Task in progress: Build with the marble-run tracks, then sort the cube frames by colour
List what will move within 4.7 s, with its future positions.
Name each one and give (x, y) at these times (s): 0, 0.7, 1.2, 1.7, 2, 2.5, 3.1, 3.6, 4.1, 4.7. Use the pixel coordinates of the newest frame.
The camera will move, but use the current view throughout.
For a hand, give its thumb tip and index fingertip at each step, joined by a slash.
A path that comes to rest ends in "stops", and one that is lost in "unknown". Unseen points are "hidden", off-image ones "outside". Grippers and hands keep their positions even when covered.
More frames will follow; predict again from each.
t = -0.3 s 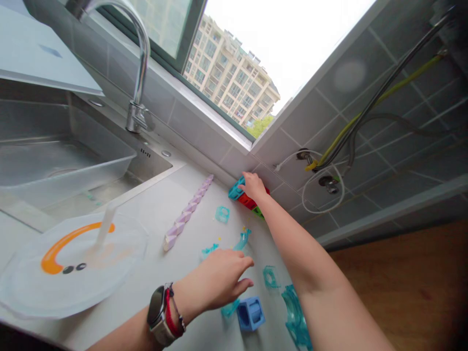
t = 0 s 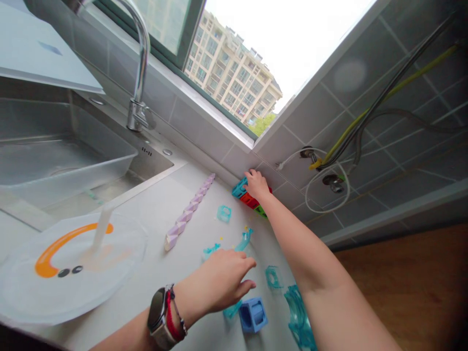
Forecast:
clear teal curved track: (230, 310) (230, 310) (230, 310) (230, 310) (251, 289) (330, 300) (362, 326) (344, 309) (343, 298) (351, 304)
clear teal curved track: (244, 241) (244, 241) (244, 241) (244, 241) (244, 241) (244, 241) (244, 241) (268, 248) (284, 259) (283, 265)
left hand: (253, 287)/(253, 276) (251, 285)/(253, 272) (223, 241)/(230, 240) (209, 260)/(223, 247) (218, 249)/(224, 242) (253, 249)/(251, 236) (268, 251)/(270, 233) (267, 246)/(263, 229) (263, 239)/(256, 222) (265, 246)/(257, 239)
right hand: (244, 186)/(244, 175) (245, 211)/(243, 203) (223, 224)/(222, 213) (271, 246)/(265, 240) (271, 263)/(266, 254) (259, 274)/(253, 249) (248, 257)/(241, 241) (258, 250)/(257, 251) (278, 260)/(268, 252) (277, 265)/(266, 262)

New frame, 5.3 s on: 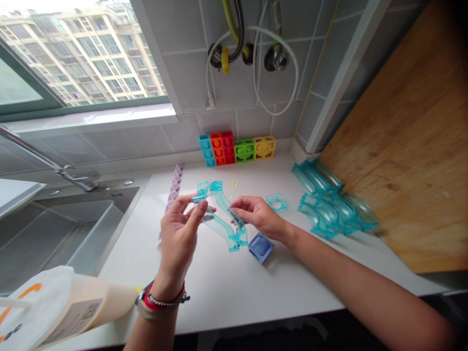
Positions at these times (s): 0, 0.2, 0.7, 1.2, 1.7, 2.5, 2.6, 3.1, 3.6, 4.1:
clear teal curved track: (217, 224) (217, 224) (216, 226) (215, 229) (215, 222) (216, 225) (216, 223) (214, 227) (223, 204) (216, 211)
clear teal curved track: (228, 211) (226, 213) (226, 217) (225, 220) (226, 219) (226, 222) (226, 220) (224, 223) (236, 203) (229, 208)
left hand: (206, 203)/(203, 202) (203, 203)/(200, 201) (205, 202)/(194, 201) (202, 206)/(191, 199) (220, 225)/(197, 199) (220, 226)/(198, 202) (218, 225)/(199, 202) (211, 215)/(205, 202) (221, 208)/(213, 194) (218, 210)/(212, 208)
right hand: (230, 211)/(229, 213) (228, 215)/(228, 216) (228, 218)/(226, 219) (227, 223)/(225, 221) (227, 221)/(226, 220) (226, 224)/(229, 227) (226, 224)/(228, 226) (226, 227)/(226, 228) (237, 203)/(229, 202) (236, 197)/(234, 204)

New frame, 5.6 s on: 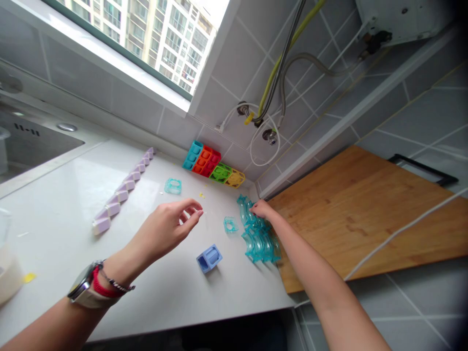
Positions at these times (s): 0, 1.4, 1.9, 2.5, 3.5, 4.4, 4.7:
clear teal square connector: (173, 186) (173, 186) (172, 188) (199, 194) (208, 218) stops
clear teal square connector: (230, 226) (203, 197) (176, 182) (201, 195) (228, 212) (217, 216) (216, 219)
left hand: (203, 213)/(201, 216) (207, 263)/(210, 251) (207, 266)/(206, 253) (199, 231)/(197, 225) (214, 231)/(208, 208) (214, 230)/(208, 203) (211, 227)/(213, 205)
right hand: (248, 210)/(250, 208) (199, 204)/(196, 188) (173, 189)/(167, 172) (191, 203)/(197, 185) (239, 210)/(232, 202) (217, 226)/(218, 207) (214, 234)/(221, 213)

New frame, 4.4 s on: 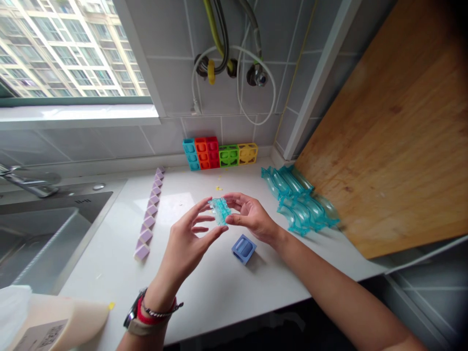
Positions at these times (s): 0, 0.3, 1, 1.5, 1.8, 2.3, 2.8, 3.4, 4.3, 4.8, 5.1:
clear teal square connector: (219, 212) (217, 216) (216, 216) (210, 231) (214, 224) (198, 189) (176, 174) (180, 172) (182, 167) stops
clear teal square connector: (224, 210) (222, 215) (218, 216) (211, 230) (215, 223) (200, 187) (177, 172) (181, 171) (182, 166) stops
periwinkle blue cube frame: (244, 250) (244, 250) (244, 250) (244, 250) (244, 250) (244, 250) (244, 250) (244, 250) (244, 250) (244, 250) (236, 240)
left hand: (224, 226)/(211, 199) (220, 225)/(214, 200) (218, 229)/(216, 199) (210, 240)/(215, 207) (216, 239)/(209, 201) (220, 254)/(213, 229) (223, 256)/(213, 235) (222, 259)/(213, 234) (227, 283)/(232, 228) (236, 255)/(241, 249) (228, 240)/(232, 241)
right hand: (224, 222)/(222, 200) (223, 233)/(225, 205) (223, 237)/(219, 200) (220, 244)/(211, 230) (223, 237)/(220, 227) (201, 195)/(202, 190) (175, 179)/(178, 174) (179, 184)/(180, 181) (226, 204)/(227, 208) (222, 215)/(221, 217) (222, 214)/(221, 217)

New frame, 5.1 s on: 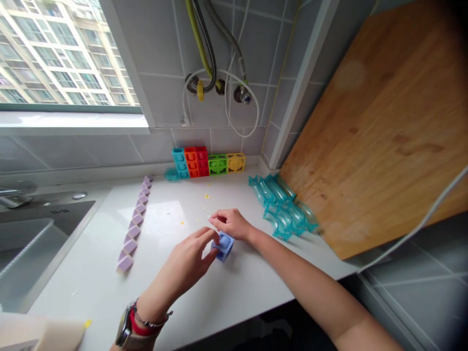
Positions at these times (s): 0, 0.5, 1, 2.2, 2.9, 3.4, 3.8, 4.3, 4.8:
cyan cube frame stack: (180, 163) (180, 163) (180, 163) (180, 163) (180, 163) (181, 160) (187, 162) (193, 162) (193, 162)
periwinkle blue cube frame: (223, 247) (210, 231) (254, 155) (256, 165) stops
orange cube frame stack: (192, 162) (192, 162) (192, 162) (192, 162) (192, 162) (192, 159) (198, 160) (203, 159) (204, 162)
red cube frame stack: (203, 161) (203, 161) (203, 161) (203, 161) (203, 161) (203, 158) (208, 158) (214, 158) (215, 161)
green cube frame block: (218, 164) (218, 164) (218, 164) (218, 164) (218, 164) (218, 164) (224, 165) (229, 165) (229, 164)
yellow cube frame block: (236, 162) (236, 162) (236, 162) (236, 162) (236, 162) (236, 163) (241, 163) (246, 162) (246, 162)
left hand: (215, 248)/(219, 248) (202, 229)/(203, 230) (208, 235)/(209, 223) (216, 255)/(219, 246) (216, 258)/(216, 246) stops
right hand: (211, 221)/(210, 225) (212, 236)/(202, 221) (252, 162)/(252, 152) (255, 166)/(254, 160) (185, 181)/(176, 173) (188, 180)/(177, 170) (193, 179)/(182, 169) (198, 181)/(188, 169) (177, 184)/(175, 175)

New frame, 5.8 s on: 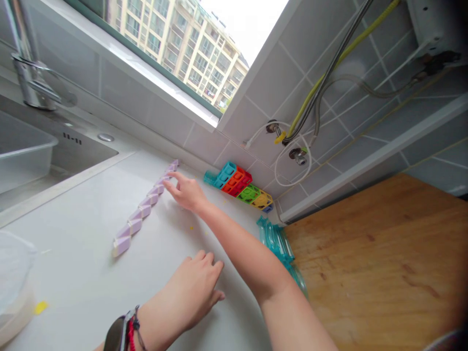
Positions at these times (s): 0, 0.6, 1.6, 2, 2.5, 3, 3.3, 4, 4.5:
lilac snake twist puzzle: (147, 207) (188, 215) (181, 305) (191, 328) (193, 340) (202, 343) (216, 338) (207, 329) (208, 329)
left hand: (221, 295)/(219, 278) (249, 339)/(239, 324) (229, 249)/(214, 238) (236, 275)/(221, 274) (245, 280)/(229, 288) (253, 269)/(241, 292) (253, 262)/(247, 280) (242, 249)/(237, 275) (243, 249)/(240, 288)
right hand: (164, 183)/(168, 176) (177, 214)/(185, 209) (244, 241)/(226, 266) (242, 238)/(233, 260) (245, 245)/(240, 263) (252, 238)/(241, 266) (252, 245)/(240, 275) (253, 251)/(240, 262) (241, 263)/(239, 265)

